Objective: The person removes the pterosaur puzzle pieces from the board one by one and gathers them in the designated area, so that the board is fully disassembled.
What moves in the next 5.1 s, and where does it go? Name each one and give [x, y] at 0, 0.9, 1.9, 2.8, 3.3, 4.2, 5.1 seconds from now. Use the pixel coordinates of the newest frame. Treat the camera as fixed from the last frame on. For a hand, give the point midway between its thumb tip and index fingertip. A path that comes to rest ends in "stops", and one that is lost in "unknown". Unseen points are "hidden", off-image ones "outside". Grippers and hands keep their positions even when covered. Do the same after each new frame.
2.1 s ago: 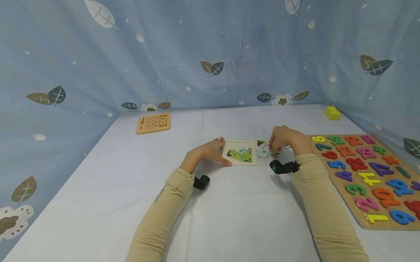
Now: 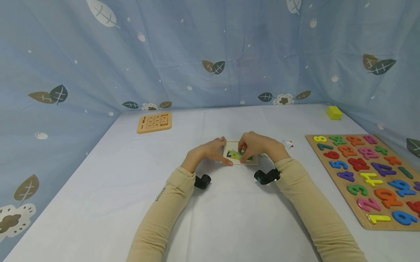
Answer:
green and white jigsaw piece: hidden [246, 150] [247, 147] [253, 143] [270, 144] [287, 151] [287, 151]
right hand: [239, 159] [244, 151] [243, 153] [253, 147] [270, 146] [285, 151] [286, 154]

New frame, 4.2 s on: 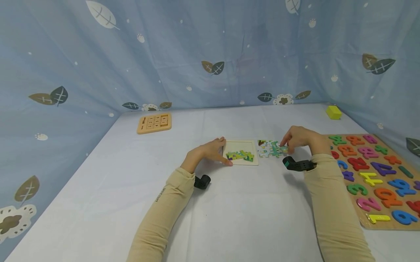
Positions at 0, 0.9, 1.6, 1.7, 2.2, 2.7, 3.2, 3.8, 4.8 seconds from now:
right hand: [285, 151] [286, 153] [287, 153] [288, 153] [285, 151] [256, 145] [233, 154] [231, 158] [235, 153]

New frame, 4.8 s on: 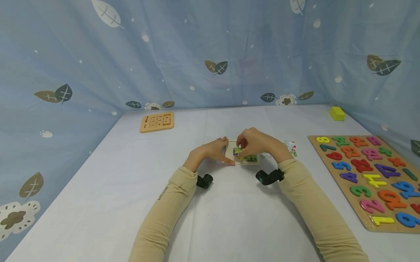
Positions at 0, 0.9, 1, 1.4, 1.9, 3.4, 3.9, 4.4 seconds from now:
green corner jigsaw piece with purple patch: [238, 152] [264, 155] [266, 156] [267, 161] [266, 163] stops
right hand: [238, 153] [266, 158] [267, 159] [269, 162] [268, 163] [243, 152] [242, 157] [244, 160]

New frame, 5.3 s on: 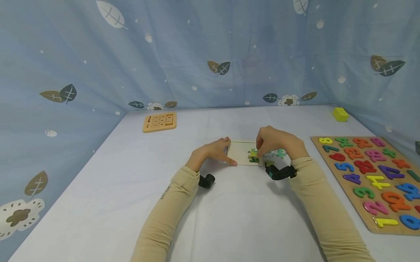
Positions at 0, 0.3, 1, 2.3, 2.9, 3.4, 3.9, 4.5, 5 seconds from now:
yellow-green edge jigsaw piece: [254, 154] [261, 152] [276, 154] [281, 163] hidden hidden [281, 166] stops
right hand: [257, 155] [262, 154] [278, 157] [287, 163] [271, 153] [255, 149] [248, 157] [251, 162] [250, 161]

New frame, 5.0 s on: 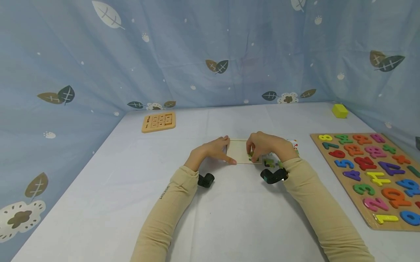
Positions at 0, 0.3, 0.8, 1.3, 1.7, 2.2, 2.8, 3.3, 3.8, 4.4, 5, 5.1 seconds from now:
green corner jigsaw piece with dark foliage: [252, 156] [252, 156] [252, 156] [251, 155] [251, 155] [253, 154] [260, 152] [270, 149] [280, 150] [293, 153] hidden hidden
right hand: [249, 160] [250, 160] [250, 159] [250, 159] [250, 159] [250, 157] [258, 153] [268, 152] [277, 152] [286, 155] [289, 159] [289, 159]

